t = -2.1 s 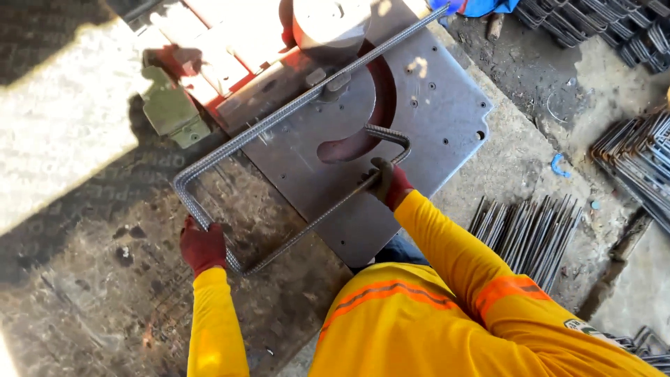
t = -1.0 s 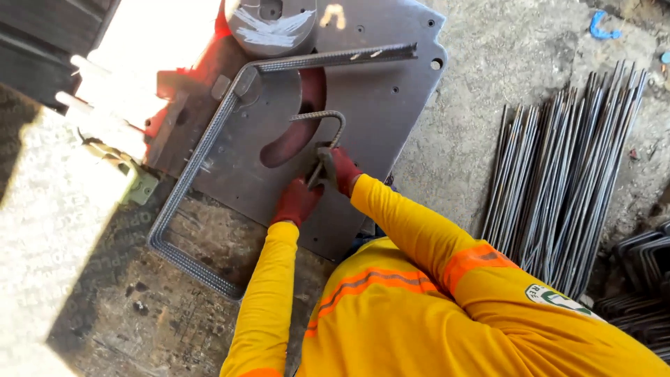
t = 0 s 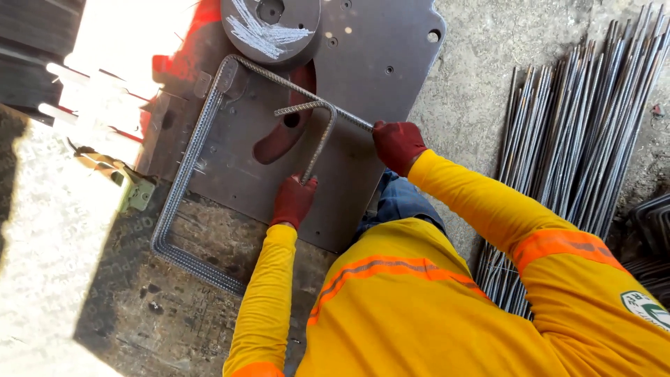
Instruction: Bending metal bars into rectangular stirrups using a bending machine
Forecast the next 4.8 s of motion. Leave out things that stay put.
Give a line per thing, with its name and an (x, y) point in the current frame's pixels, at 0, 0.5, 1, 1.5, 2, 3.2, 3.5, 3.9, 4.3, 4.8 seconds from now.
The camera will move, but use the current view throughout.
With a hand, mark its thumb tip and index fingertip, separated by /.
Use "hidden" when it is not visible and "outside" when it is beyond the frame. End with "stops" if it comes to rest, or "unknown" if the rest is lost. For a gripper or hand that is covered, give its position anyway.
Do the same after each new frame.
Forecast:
bunch of bent rebar stirrups: (251, 173) (249, 172) (256, 166) (273, 175) (294, 157) (300, 175) (297, 182) (294, 189) (287, 197) (291, 185)
left hand: (316, 180)/(307, 181) (214, 149)/(182, 138) (199, 155)/(188, 159) (207, 170)/(197, 165) (256, 203)/(267, 201) (268, 212)/(281, 213) (261, 216)/(277, 215) (257, 215)/(271, 214) (252, 221)/(267, 219) (174, 205)/(136, 210)
right hand: (388, 144)/(385, 133) (309, 167)/(321, 165) (304, 175)/(301, 181) (315, 178)/(310, 176) (296, 103)/(302, 113) (396, 203)/(394, 214) (392, 221)/(394, 230) (381, 233)/(384, 241) (375, 242)/(378, 249) (379, 239)/(383, 251)

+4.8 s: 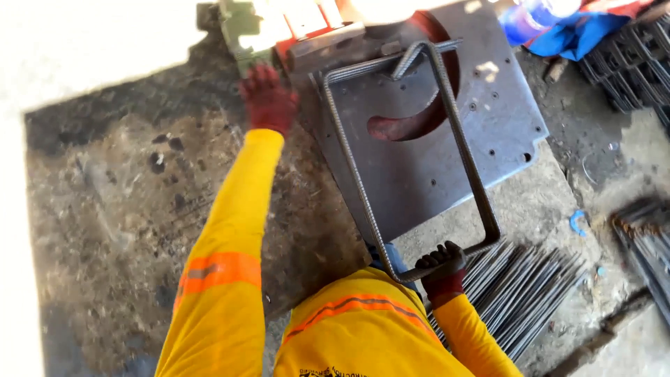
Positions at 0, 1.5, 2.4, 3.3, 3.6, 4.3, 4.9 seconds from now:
bunch of bent rebar stirrups: (410, 157) (505, 204) (506, 190) (517, 189) (513, 176) (518, 176) (468, 176)
left hand: (294, 95)/(269, 69) (399, 203)/(389, 212) (401, 231)/(409, 242) (404, 232)/(410, 237) (402, 229)/(411, 233) (401, 232)/(409, 235) (392, 234)/(383, 221)
right hand: (447, 244)/(447, 255) (466, 246)/(468, 260) (545, 209)/(498, 215) (500, 210)/(506, 211) (494, 208)/(498, 208) (500, 202)/(497, 205) (494, 195)/(490, 196)

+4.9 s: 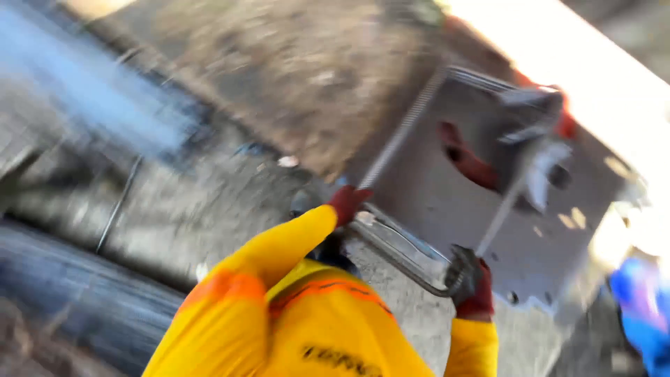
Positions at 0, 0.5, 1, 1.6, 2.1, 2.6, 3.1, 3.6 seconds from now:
bunch of bent rebar stirrups: (461, 178) (347, 187) (22, 188) outside outside hidden hidden hidden
left hand: (363, 207)/(370, 194) (317, 202)/(319, 217) (148, 211)/(148, 217) (49, 206)/(104, 199) (149, 300)/(168, 303) (185, 307)/(179, 304) (151, 249)/(165, 261) (116, 157)/(124, 173)
right hand: (457, 250)/(453, 248) (388, 234)/(401, 268) (80, 213)/(89, 191) (152, 241)/(100, 195) (227, 146)/(213, 134) (304, 114)/(301, 109) (271, 84)/(272, 82) outside

